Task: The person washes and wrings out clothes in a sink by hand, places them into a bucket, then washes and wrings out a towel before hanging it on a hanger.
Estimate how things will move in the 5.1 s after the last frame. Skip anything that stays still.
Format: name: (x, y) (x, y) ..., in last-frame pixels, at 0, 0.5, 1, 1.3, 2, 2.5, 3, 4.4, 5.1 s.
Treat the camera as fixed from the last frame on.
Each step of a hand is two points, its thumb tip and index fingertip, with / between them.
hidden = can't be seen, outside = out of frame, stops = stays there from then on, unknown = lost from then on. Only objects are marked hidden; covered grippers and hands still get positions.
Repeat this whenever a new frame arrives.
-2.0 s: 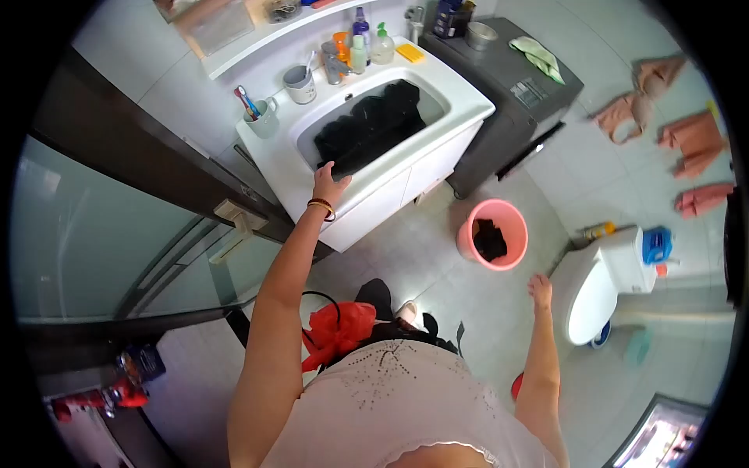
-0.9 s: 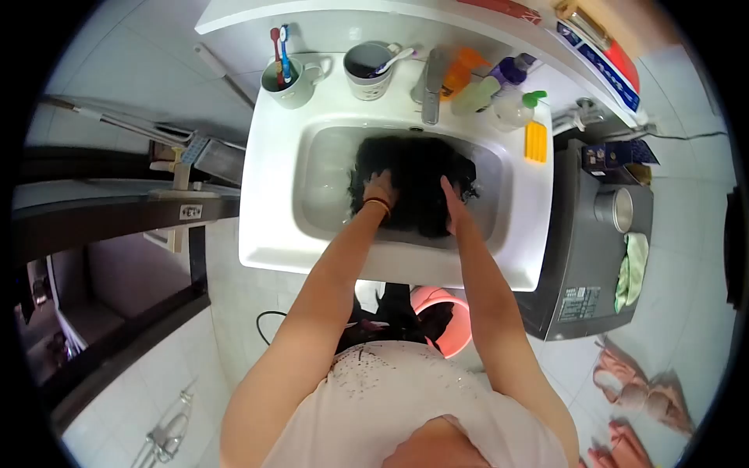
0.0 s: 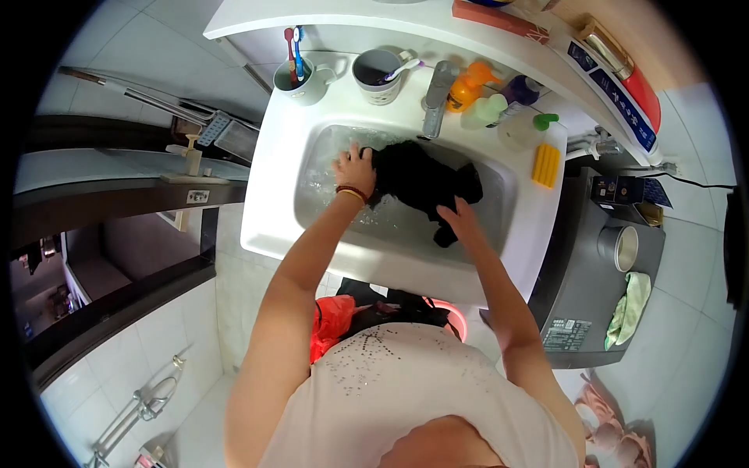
black garment: (421, 183) (401, 189) (394, 194) (397, 202) (394, 203) (393, 200) (388, 198) (401, 193) (361, 185)
left hand: (372, 164)/(369, 147) (372, 194)/(372, 167) (413, 186)/(412, 167) (362, 196)/(369, 185) (362, 204)/(364, 188) (370, 176)/(363, 169) (368, 162)/(365, 161) (411, 166)/(401, 153) (435, 160)/(424, 165)
right hand: (440, 209)/(443, 201) (459, 214)/(465, 214) (453, 211)/(454, 207) (477, 204)/(477, 199) (469, 204)/(471, 198) (455, 189)/(467, 191) (446, 190)/(446, 192) (446, 177)/(448, 170) (438, 167)/(424, 166)

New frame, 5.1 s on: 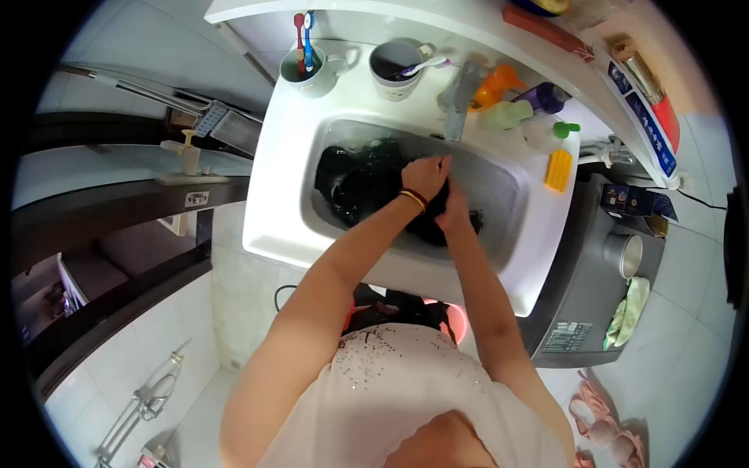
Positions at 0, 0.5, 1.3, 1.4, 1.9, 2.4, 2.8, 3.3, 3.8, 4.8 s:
black garment: (380, 187) (384, 188) (382, 196) (382, 194) (422, 192) (392, 180) (405, 188) (401, 199) (411, 191) (411, 188)
left hand: (456, 161)/(444, 165) (459, 236)/(446, 170) (472, 264)/(461, 255) (447, 210)/(436, 209) (410, 196)/(433, 196) (434, 204)/(433, 178) (445, 179)/(434, 180) (388, 169)/(381, 148) (450, 194)/(456, 170) (461, 194)/(458, 180)
right hand: (457, 168)/(443, 166) (464, 170)/(457, 166) (436, 196)/(407, 194) (427, 194)/(408, 188) (461, 205)/(452, 187) (445, 195)/(425, 196) (446, 194)/(432, 181) (443, 197)/(441, 192) (484, 187)/(469, 186) (484, 177)/(467, 171)

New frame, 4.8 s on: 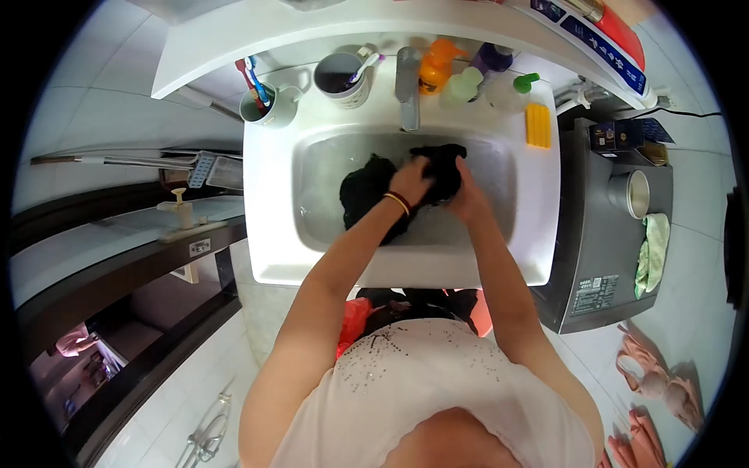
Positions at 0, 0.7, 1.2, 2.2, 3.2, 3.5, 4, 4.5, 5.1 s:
black garment: (396, 187) (420, 183) (412, 183) (410, 154) (354, 225) (370, 188) (382, 229) (360, 192) (330, 222)
left hand: (446, 181)/(439, 168) (411, 184)/(410, 164) (412, 201)/(415, 172) (357, 160)/(348, 136) (368, 276)/(377, 257) (272, 232)/(296, 228) (332, 190)/(377, 184) (366, 173)/(366, 173) (306, 199)/(322, 186)
right hand: (462, 157)/(447, 156) (485, 171)/(496, 164) (458, 190)/(459, 172) (499, 136)/(484, 115) (366, 206)/(345, 216) (428, 177)/(409, 167) (400, 228)/(364, 225) (384, 215)/(385, 193) (406, 177)/(403, 173)

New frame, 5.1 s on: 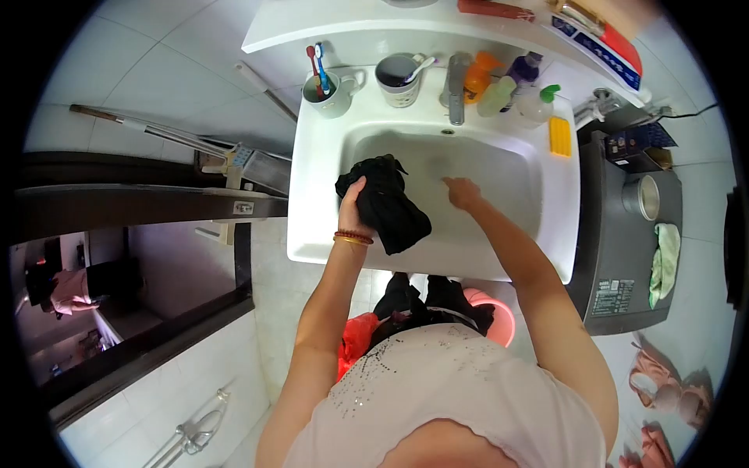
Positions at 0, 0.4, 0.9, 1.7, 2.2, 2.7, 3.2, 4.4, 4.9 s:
black garment: (384, 201) (375, 197) (381, 192) (380, 193) (397, 186) (419, 181) (405, 183) (348, 182) (317, 168)
green and white patterned towel: (665, 262) (665, 262) (665, 262) (665, 262) (665, 262) (665, 262) (662, 242) (458, 176) (449, 168)
left hand: (365, 174)/(380, 167) (348, 172)/(365, 166) (356, 168)/(374, 162) (355, 169)/(371, 164) (374, 161)/(389, 155) (385, 158)/(409, 151) (398, 148)/(410, 146) (357, 182)/(352, 181) (305, 184)/(291, 154)
right hand: (451, 181)/(447, 178) (452, 182)/(451, 180) (457, 182)/(456, 181) (453, 179)/(455, 177) (456, 183)/(448, 196) (608, 212)/(608, 212) (663, 269)/(664, 275) (422, 204)/(417, 181) (425, 205)/(417, 181)

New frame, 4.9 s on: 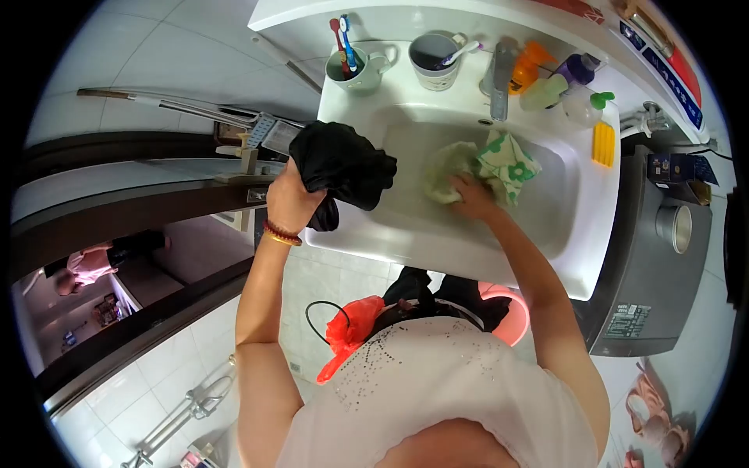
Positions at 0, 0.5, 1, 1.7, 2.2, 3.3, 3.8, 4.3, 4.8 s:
black garment: (339, 166) (427, 188) (467, 208) (492, 204) (507, 202) (539, 210) (528, 169) (524, 184) (561, 214)
left hand: (326, 183)/(311, 150) (423, 220)/(430, 179) (480, 231)/(485, 190) (465, 188)/(463, 174) (464, 169)/(479, 166) (495, 211)/(492, 182) (472, 155)/(493, 163) (492, 172)/(496, 159) (523, 180)/(522, 154)
right hand: (454, 203)/(447, 177) (468, 158)/(439, 156) (468, 167)/(449, 154) (509, 164)/(491, 156) (502, 163)/(489, 158) (526, 190)/(520, 177) (470, 209)/(487, 211) (548, 175)/(535, 162) (531, 232)/(508, 227)

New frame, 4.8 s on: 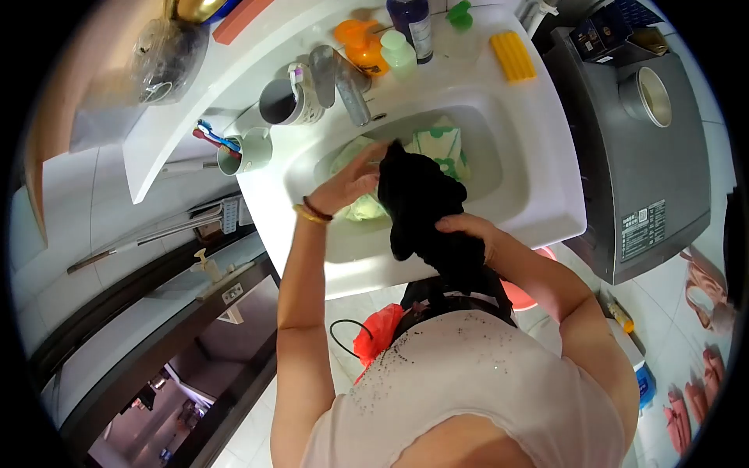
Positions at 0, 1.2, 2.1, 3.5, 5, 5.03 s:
black garment: (426, 211) (577, 274) (499, 329) hidden hidden hidden
green and white patterned towel: (424, 152) (419, 166) (376, 202) (416, 168) (407, 164) (404, 161)
left hand: (393, 181)/(400, 140) (409, 197)/(387, 158) (400, 219)/(404, 198) (449, 184)/(437, 178) (333, 175)/(336, 173) (331, 180)/(334, 178)
right hand: (437, 223)/(417, 227) (560, 305)/(573, 270) (456, 165)/(435, 174) (403, 136)/(387, 147) (449, 140)/(438, 141) (454, 142)/(445, 142)

